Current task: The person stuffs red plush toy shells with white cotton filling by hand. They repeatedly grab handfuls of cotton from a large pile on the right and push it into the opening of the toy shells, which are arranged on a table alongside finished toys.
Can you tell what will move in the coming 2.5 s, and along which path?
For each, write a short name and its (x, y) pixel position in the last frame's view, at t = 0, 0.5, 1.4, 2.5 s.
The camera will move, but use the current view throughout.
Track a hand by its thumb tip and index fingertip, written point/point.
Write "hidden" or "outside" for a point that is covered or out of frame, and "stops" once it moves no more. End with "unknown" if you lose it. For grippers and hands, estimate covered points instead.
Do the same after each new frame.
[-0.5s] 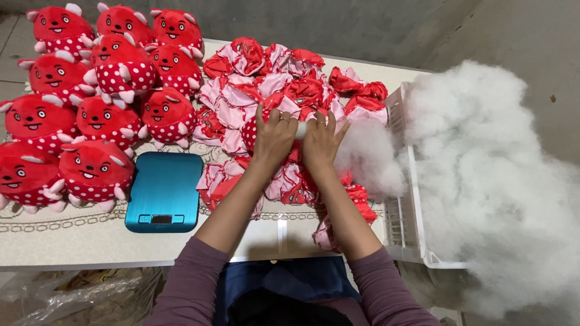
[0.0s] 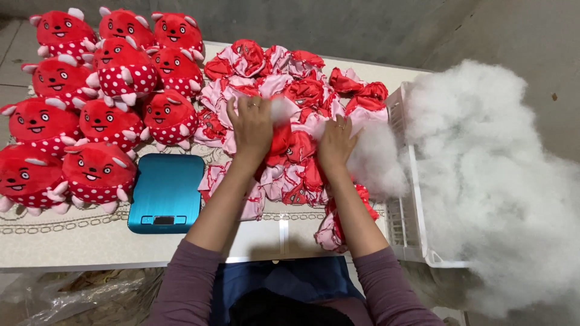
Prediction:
small clump of white cotton filling: (372, 158) (372, 158) (359, 150) (352, 150)
left hand: (267, 108)/(267, 110) (282, 118)/(282, 103) (256, 112)/(264, 94) (284, 134)/(263, 111)
right hand: (330, 129)/(330, 123) (301, 129)/(314, 92) (330, 117)/(323, 108) (283, 130)/(282, 124)

